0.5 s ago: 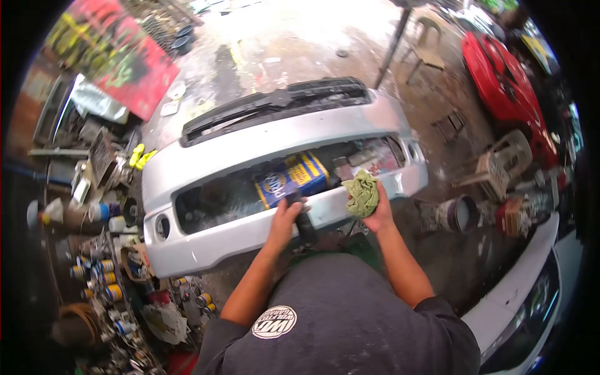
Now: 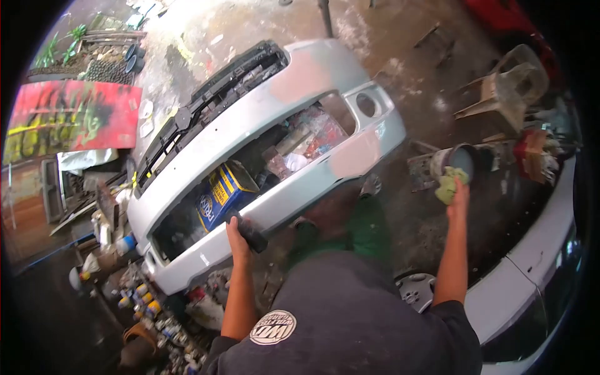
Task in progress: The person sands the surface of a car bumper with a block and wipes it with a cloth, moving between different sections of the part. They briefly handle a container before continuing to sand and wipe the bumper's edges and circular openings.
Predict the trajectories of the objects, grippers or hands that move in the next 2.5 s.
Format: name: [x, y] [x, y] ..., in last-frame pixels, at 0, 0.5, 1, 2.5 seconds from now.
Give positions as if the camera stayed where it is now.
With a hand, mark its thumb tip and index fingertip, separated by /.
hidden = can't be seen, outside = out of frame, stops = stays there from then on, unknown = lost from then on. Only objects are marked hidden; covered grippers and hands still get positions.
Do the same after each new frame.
black sanding block: [248, 232] [252, 225] [255, 224] [154, 264]
crumpled green cloth: [451, 185] hidden hidden [224, 186]
left hand: [233, 218]/[239, 217] [234, 212]/[243, 209] [236, 213]/[245, 212] [139, 262]/[147, 255]
right hand: [458, 176]/[458, 172] [453, 172]/[458, 167] [457, 181]/[459, 176] [215, 172]/[213, 167]

